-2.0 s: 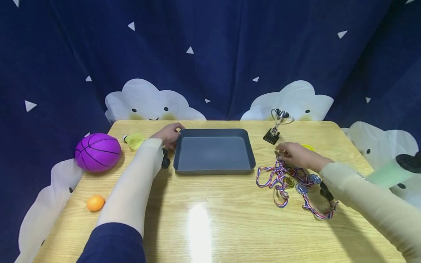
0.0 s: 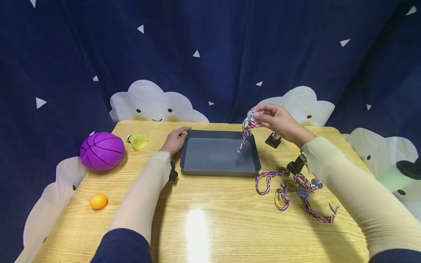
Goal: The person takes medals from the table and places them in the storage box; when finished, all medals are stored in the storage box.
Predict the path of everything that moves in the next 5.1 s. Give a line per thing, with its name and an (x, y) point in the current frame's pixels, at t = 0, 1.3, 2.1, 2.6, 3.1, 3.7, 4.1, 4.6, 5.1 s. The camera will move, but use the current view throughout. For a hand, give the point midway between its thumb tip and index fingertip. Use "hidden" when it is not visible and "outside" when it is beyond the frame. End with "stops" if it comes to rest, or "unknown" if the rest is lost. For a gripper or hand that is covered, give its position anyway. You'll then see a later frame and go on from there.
silver medal with striped ribbon: (251, 117) (194, 145) stops
bronze medal with striped ribbon: (283, 172) (283, 172) (283, 172) (282, 169) (282, 165) (269, 130) (222, 129) (205, 144) (204, 145)
right hand: (254, 115) (199, 143) (262, 147) (284, 171) (285, 163) (272, 128) (226, 125) (208, 142) (209, 144)

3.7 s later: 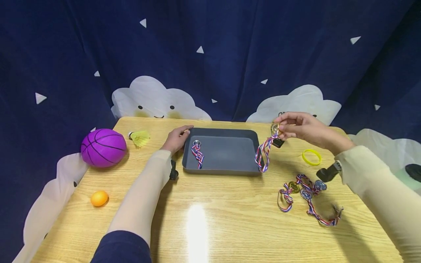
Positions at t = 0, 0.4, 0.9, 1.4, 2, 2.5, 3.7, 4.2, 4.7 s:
bronze medal with striped ribbon: (276, 130) (226, 128) (208, 143) stops
gold medal with striped ribbon: (293, 188) (293, 188) (293, 188) (293, 188) (293, 188) (293, 186) (296, 179) (282, 145) (236, 133)
right hand: (277, 128) (229, 124) (211, 141) (212, 142) (247, 138) (291, 177) (297, 175) (281, 142) (237, 130)

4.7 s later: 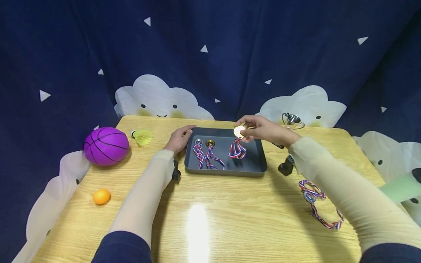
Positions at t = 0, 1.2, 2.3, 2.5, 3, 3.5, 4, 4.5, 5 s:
gold medal with striped ribbon: (239, 133) (222, 145) stops
silver medal with striped ribbon: (318, 190) (318, 190) (318, 190) (318, 190) (324, 187) (323, 172) (322, 156) (269, 138) (244, 144)
right hand: (240, 130) (226, 144) (274, 147) (299, 161) (327, 187) unknown

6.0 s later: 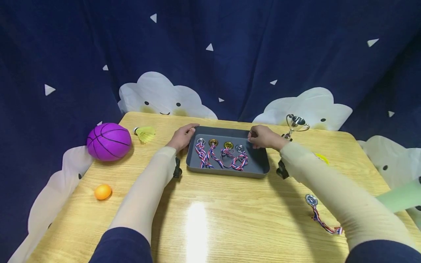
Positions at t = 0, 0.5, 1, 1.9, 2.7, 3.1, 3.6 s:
silver medal with striped ribbon: (311, 201) (311, 201) (312, 200) (312, 181) (274, 130) (262, 138) (251, 144)
right hand: (251, 141) (293, 163) (314, 199) (315, 179) (278, 130) (265, 136) (254, 141)

